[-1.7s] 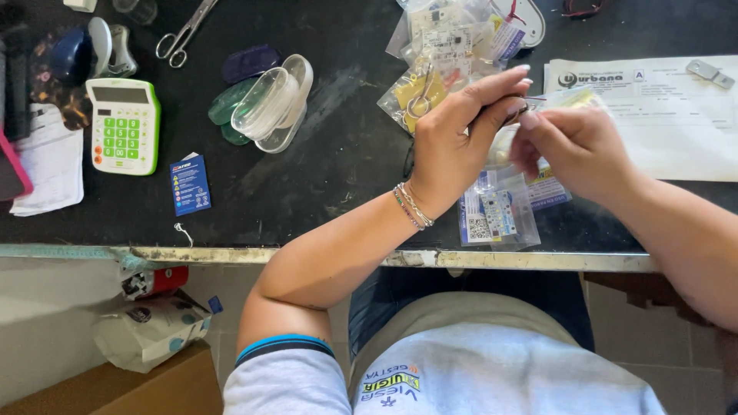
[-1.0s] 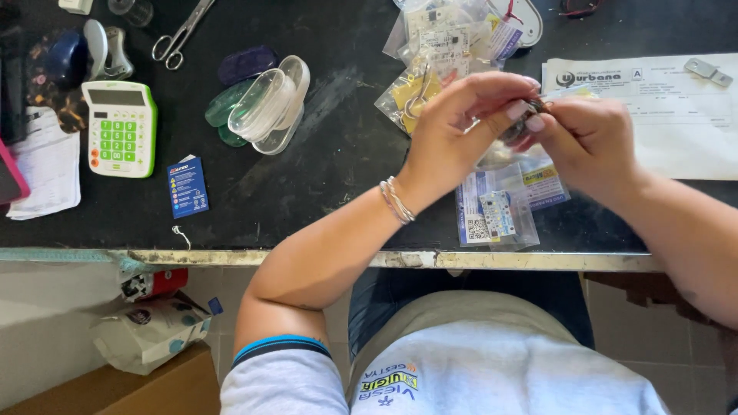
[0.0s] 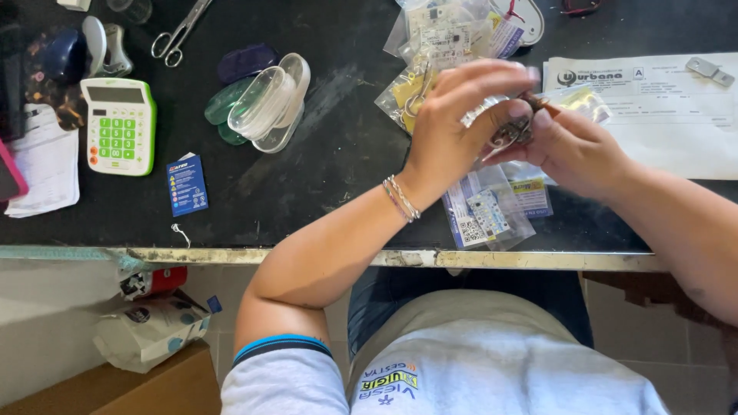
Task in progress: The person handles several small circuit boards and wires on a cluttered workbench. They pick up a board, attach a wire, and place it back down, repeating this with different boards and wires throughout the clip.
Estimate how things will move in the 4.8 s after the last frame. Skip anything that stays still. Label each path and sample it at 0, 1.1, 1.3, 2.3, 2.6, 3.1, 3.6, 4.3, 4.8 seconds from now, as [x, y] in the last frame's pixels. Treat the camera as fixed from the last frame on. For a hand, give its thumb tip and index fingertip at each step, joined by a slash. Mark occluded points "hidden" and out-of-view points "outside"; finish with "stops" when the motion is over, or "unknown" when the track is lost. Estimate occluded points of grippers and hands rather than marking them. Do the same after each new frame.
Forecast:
small circuit board with wires: [512, 130] [555, 90] [556, 90] [548, 107] [553, 115] [541, 107] [549, 124] [517, 136] [507, 138]
left hand: [522, 107]/[526, 75] [519, 117]/[540, 107] [525, 118]/[540, 105] [529, 121]/[540, 122] [533, 129]/[541, 130] [531, 129]/[536, 118] [532, 130]/[537, 119] [502, 136]/[503, 138] [495, 127]/[507, 120]
right hand: [534, 119]/[490, 120] [588, 79]/[526, 100] [581, 80]/[519, 100] [565, 97]/[538, 71] [564, 102]/[556, 87] [609, 99]/[568, 97] [575, 141]/[565, 126] [533, 146]/[528, 142] [525, 144]/[514, 141]

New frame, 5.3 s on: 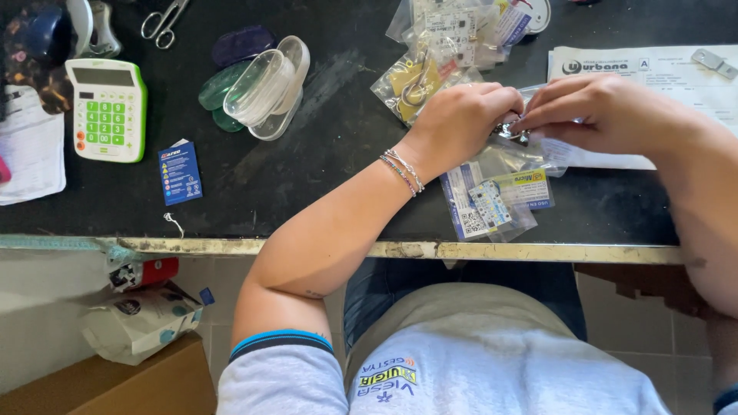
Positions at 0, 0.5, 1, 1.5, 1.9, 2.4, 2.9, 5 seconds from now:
left hand: [496, 112]/[510, 116] [503, 108]/[507, 114] [500, 109]/[507, 113] [501, 111]/[503, 113] [495, 127]/[497, 116] [495, 119]/[499, 120] [500, 110]/[494, 114] [528, 111]/[532, 105]
right hand: [538, 132]/[517, 129] [545, 120]/[530, 113] [532, 128]/[533, 110] [522, 123]/[529, 114] [528, 124]/[527, 107] [526, 125]/[528, 107] [528, 142]/[517, 112] outside

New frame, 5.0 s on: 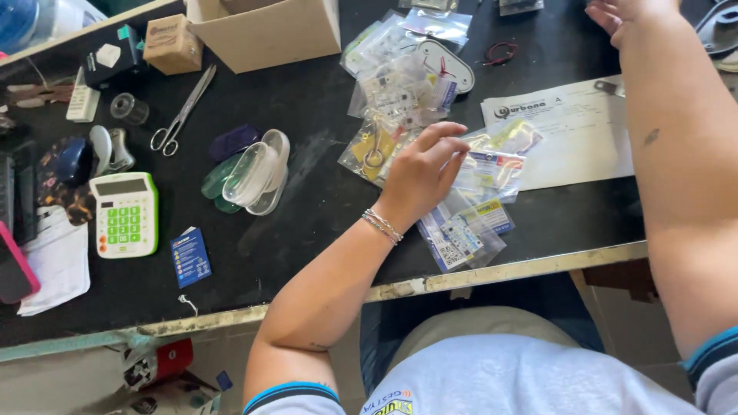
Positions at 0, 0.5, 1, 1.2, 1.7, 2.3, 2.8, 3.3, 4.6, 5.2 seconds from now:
bagged blue-white circuit board with QR card: [459, 237] [459, 237] [459, 237] [459, 237] [459, 237] [463, 241] [449, 255] stops
empty clear bag with printed label: [490, 171] [490, 171] [490, 171] [490, 171] [477, 171] [486, 179] [486, 182] [519, 126] [443, 106] [317, 124]
bagged circuit board with yellow label: [511, 139] [511, 139] [511, 139] [511, 139] [511, 139] [511, 139] [511, 139] [511, 139] [511, 139] [494, 143]
bag of small parts with yellow, red and blue label: [487, 210] [487, 210] [487, 210] [487, 210] [487, 210] hidden hidden [481, 182] [481, 176] [481, 176]
left hand: [462, 154]/[464, 149] [463, 156]/[466, 152] [450, 143]/[460, 125] [420, 141]/[434, 127] [409, 130]/[417, 120] [457, 253]/[478, 209] [447, 248]/[457, 227] [468, 193]/[452, 176] [380, 98]/[368, 89] [260, 96]/[248, 82]

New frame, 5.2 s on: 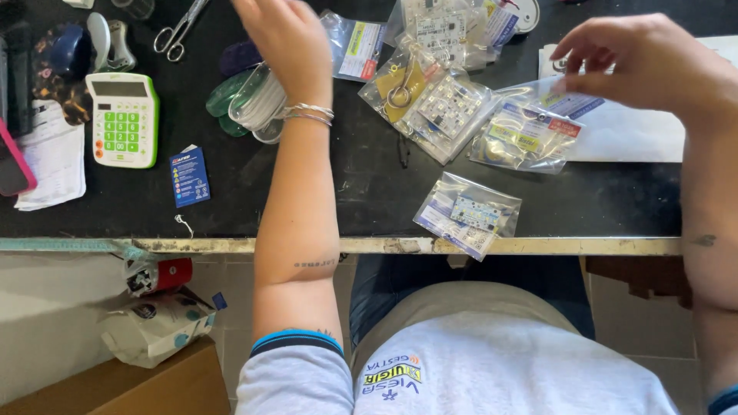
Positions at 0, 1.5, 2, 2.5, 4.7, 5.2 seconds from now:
bagged circuit board with yellow label: [553, 101] [582, 77] [587, 75] [548, 88] hidden outside
bag of small parts with yellow, red and blue label: [525, 136] hidden hidden [561, 116] [551, 113] [554, 111]
left hand: outside [520, 127]/[533, 128] [520, 122]/[531, 124] [512, 108]/[518, 108] [515, 118]/[519, 124] [525, 124]/[521, 124]
right hand: [561, 89]/[555, 58] outside unknown

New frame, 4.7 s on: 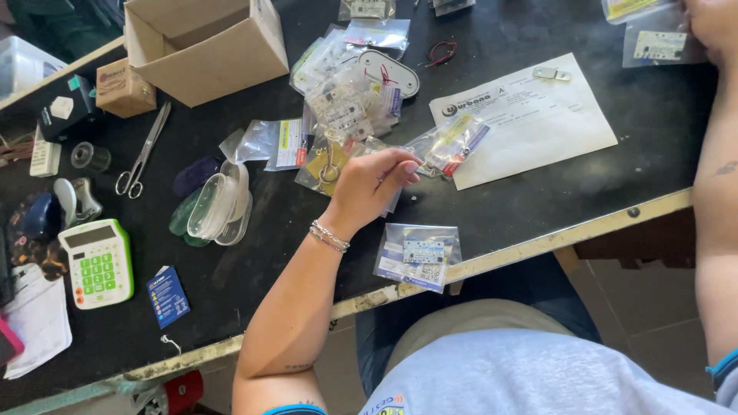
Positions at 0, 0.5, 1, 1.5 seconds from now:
bagged circuit board with yellow label: hidden [606, 48] [589, 43] [563, 35]
left hand: [413, 163]/[420, 165] [420, 166]/[422, 165] [377, 128]/[377, 107] [357, 123]/[353, 105]

